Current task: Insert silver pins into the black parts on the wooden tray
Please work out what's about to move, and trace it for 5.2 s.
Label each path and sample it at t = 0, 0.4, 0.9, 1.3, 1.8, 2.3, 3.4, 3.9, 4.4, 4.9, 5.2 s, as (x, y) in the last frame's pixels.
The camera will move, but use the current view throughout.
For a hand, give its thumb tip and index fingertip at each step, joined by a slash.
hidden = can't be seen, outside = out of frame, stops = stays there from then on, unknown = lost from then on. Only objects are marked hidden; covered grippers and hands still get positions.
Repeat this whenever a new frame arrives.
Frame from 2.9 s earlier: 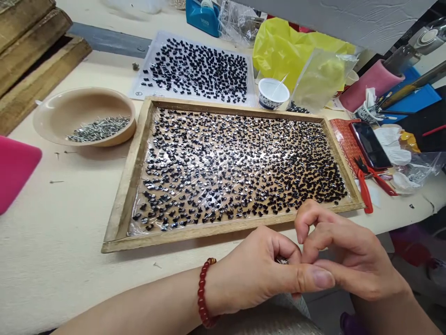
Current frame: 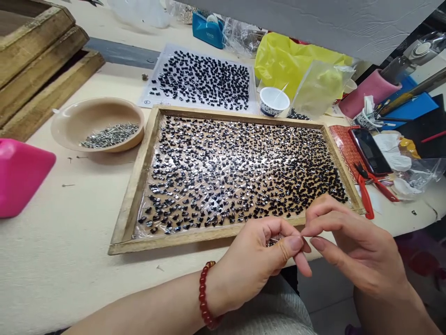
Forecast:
bunch of silver pins: (273, 242) (278, 252) (278, 250) (274, 246) (273, 239) (272, 244) (265, 227) (267, 233) (269, 239) stops
silver pin: hidden hidden hidden (299, 247) (298, 191) (272, 181) hidden hidden hidden hidden hidden
silver pin: hidden hidden hidden hidden hidden hidden (293, 227) (292, 184) (277, 178) (277, 179) hidden
left hand: (309, 235)/(306, 254) (331, 273)/(302, 271) (328, 265)/(305, 283) (320, 259)/(297, 269) (314, 241)/(302, 249) (316, 244)/(299, 262) (294, 214)/(284, 235) (286, 212)/(299, 226) (300, 227)/(301, 243) (309, 237)/(304, 264) (320, 244)/(300, 260)
right hand: (313, 243)/(305, 238) (312, 267)/(298, 258) (303, 246)/(290, 235) (302, 251)/(302, 251) (300, 193)/(301, 196) (277, 179)/(276, 184) (298, 231)/(293, 227) (296, 188)/(296, 191) (281, 177)/(282, 181) (281, 178)/(282, 182) (282, 182)/(282, 179)

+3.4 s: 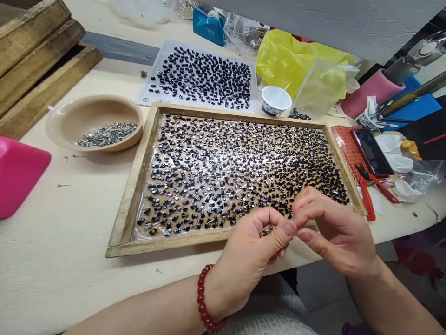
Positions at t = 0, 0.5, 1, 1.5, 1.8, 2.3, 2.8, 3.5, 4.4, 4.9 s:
bunch of silver pins: (268, 231) (269, 237) (271, 242) (273, 244) (273, 245) (270, 240) (271, 240) hidden (280, 239) (275, 239)
silver pin: (296, 231) (295, 186) (279, 179) (278, 181) hidden hidden hidden hidden hidden hidden
silver pin: hidden hidden hidden hidden hidden hidden (307, 245) (287, 174) (277, 175) hidden
left hand: (298, 218)/(287, 239) (288, 215)/(301, 229) (303, 230)/(304, 247) (313, 242)/(307, 269) (324, 250)/(304, 265) (316, 243)/(296, 260) (317, 239)/(292, 258) (295, 224)/(303, 228) (308, 237)/(313, 243) (316, 241)/(295, 247)
right hand: (301, 235)/(296, 231) (298, 190)/(298, 194) (283, 178)/(283, 182) (283, 179)/(284, 183) (284, 183)/(284, 181) (304, 245)/(294, 241) (305, 244)/(306, 247) (293, 177)/(291, 179) (281, 174)/(281, 176) (312, 260)/(308, 247)

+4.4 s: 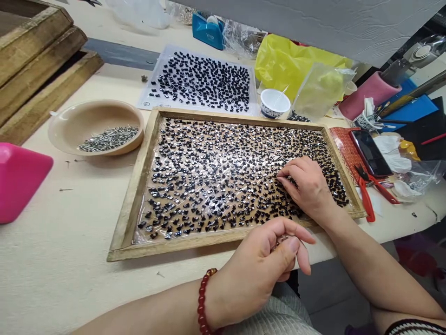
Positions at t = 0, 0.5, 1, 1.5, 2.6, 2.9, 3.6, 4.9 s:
silver pin: hidden (304, 238) (299, 187) (282, 169) hidden hidden hidden hidden
left hand: (308, 238)/(313, 244) (315, 243)/(295, 249) (297, 228)/(308, 244) (312, 243)/(315, 275) (316, 249)/(323, 288) (325, 259)/(336, 307) (333, 272)/(331, 323) (293, 222)/(305, 246)
right hand: (281, 176)/(281, 178) (311, 262)/(308, 249) (305, 192)/(304, 191) (286, 170)/(286, 173) (296, 196)/(293, 194) (314, 258)/(305, 258) (313, 259)/(312, 258) (289, 165)/(290, 169)

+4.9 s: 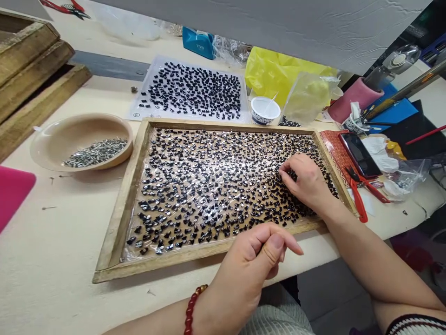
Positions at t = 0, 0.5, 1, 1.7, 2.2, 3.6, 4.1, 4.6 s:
silver pin: hidden hidden (278, 238) (292, 171) (278, 168) hidden hidden hidden
silver pin: hidden hidden hidden hidden hidden (286, 232) (282, 165) (281, 166)
left hand: (285, 230)/(299, 254) (284, 225)/(284, 248) (279, 220)/(276, 239) (272, 217)/(267, 258) (279, 224)/(271, 261) (286, 228)/(282, 242) (272, 220)/(279, 225) (277, 228)/(284, 229)
right hand: (282, 170)/(283, 174) (282, 172)/(283, 175) (286, 250)/(289, 243) (296, 175)/(295, 178) (282, 167)/(282, 170) (291, 228)/(292, 229) (284, 166)/(285, 169) (285, 165)/(285, 168)

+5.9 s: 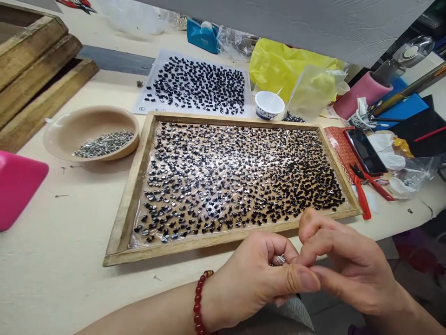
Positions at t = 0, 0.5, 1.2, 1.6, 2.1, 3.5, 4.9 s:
bunch of silver pins: (279, 261) hidden hidden hidden (269, 234) (270, 245) (271, 246)
silver pin: hidden hidden hidden hidden hidden (302, 251) (280, 203)
left hand: (330, 275)/(297, 280) (296, 228)/(299, 235) (299, 235)/(311, 244) (289, 220)/(297, 251) (269, 212)/(282, 226) (311, 249)/(287, 245) (311, 248)/(304, 256)
right hand: (308, 275)/(302, 271) (287, 190)/(286, 193) (282, 189)/(281, 192) (282, 189)/(281, 190) (275, 250)/(262, 248) (303, 253)/(304, 256) (284, 203)/(285, 207)

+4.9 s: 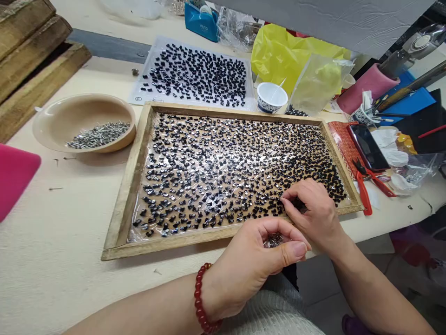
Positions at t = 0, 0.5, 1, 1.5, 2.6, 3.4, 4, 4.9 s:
silver pin: hidden hidden hidden hidden (300, 234) (285, 186) (284, 188) hidden
left hand: (315, 243)/(307, 251) (321, 246)/(297, 259) (288, 219)/(304, 232) (301, 226)/(300, 250) (306, 233)/(290, 242) (290, 216)/(296, 256) (293, 222)/(293, 250) (294, 224)/(304, 231)
right hand: (286, 199)/(286, 202) (304, 247)/(297, 246) (295, 197)/(296, 200) (287, 195)/(288, 197) (304, 239)/(301, 234) (289, 187)/(289, 190) (288, 189)/(287, 189) (295, 186)/(295, 188)

